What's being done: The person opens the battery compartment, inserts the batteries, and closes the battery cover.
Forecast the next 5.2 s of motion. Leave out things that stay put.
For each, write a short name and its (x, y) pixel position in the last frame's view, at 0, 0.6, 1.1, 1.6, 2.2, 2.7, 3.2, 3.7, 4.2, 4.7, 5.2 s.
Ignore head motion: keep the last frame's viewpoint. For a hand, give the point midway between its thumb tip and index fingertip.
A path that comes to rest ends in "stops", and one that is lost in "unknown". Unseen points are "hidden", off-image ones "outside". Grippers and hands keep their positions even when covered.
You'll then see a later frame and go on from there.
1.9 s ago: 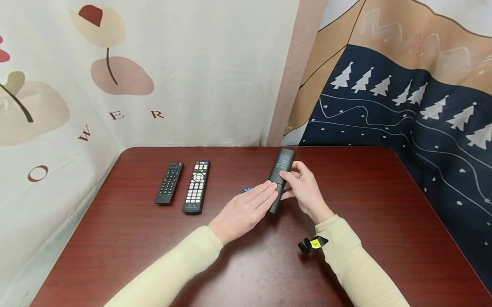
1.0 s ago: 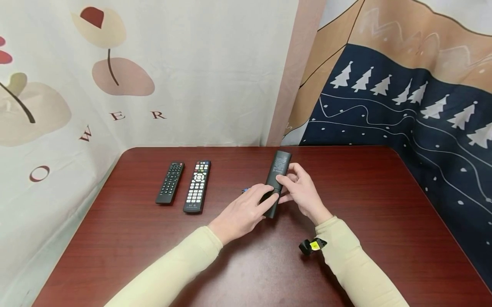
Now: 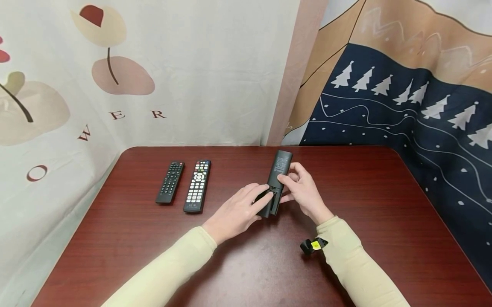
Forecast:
black battery cover: (264, 204) (254, 201) (247, 201) (238, 200) (233, 200) stops
left hand: (259, 207) (248, 205) (242, 205) (234, 204) (229, 205) (228, 207) (228, 208) (232, 207) (241, 206) (244, 207) (242, 210)

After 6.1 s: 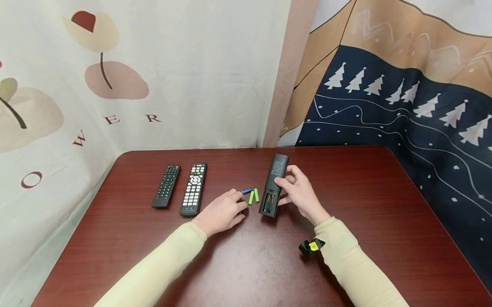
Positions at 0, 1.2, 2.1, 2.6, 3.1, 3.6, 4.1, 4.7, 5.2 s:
blue and black battery: hidden (250, 195) (259, 199) (262, 202) stops
left hand: (238, 213) (242, 205) (250, 204) (254, 206) (254, 207) (254, 209) stops

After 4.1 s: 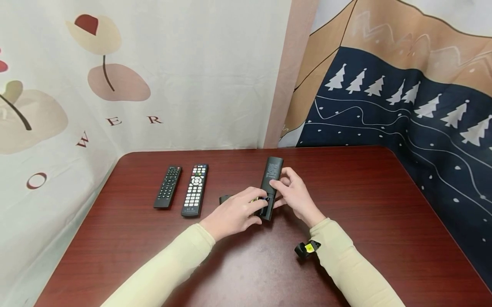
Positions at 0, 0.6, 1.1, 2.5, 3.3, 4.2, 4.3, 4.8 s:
left hand: (258, 215) (258, 212) (257, 213) (256, 208) (250, 203) (240, 199) stops

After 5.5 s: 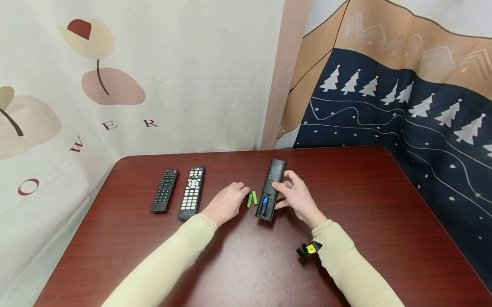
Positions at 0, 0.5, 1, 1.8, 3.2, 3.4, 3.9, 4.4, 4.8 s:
blue and black battery: hidden hidden (247, 193) (252, 192) (264, 196) (265, 196) (267, 196) (267, 201) (266, 200)
left hand: (238, 196) (236, 198) (235, 197) (241, 198) (255, 205) stops

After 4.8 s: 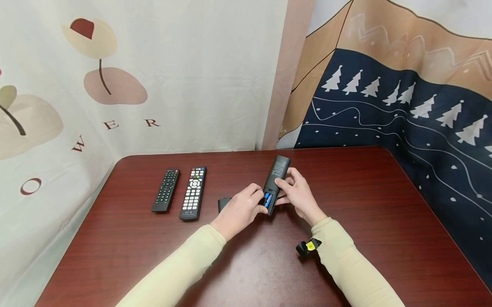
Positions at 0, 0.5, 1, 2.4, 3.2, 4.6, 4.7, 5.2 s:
black battery cover: (224, 204) (224, 204) (224, 204) hidden (230, 208) (235, 206) (236, 205) (246, 204)
left hand: (259, 207) (257, 204) (257, 203) (241, 208) (232, 211) (233, 210) (235, 208) (244, 207)

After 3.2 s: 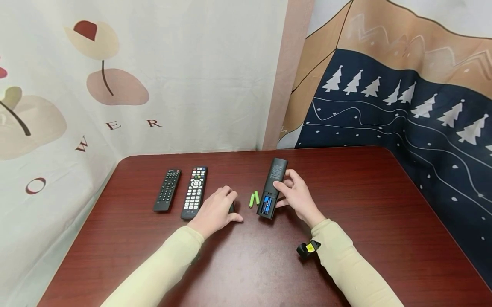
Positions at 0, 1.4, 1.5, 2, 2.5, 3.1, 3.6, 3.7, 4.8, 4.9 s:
black battery cover: (231, 207) (235, 206) (237, 205) (246, 203) (254, 205) (262, 210) stops
left hand: (233, 211) (234, 210) (235, 208) (244, 206) (253, 211) (260, 215) (263, 214) (262, 214) stops

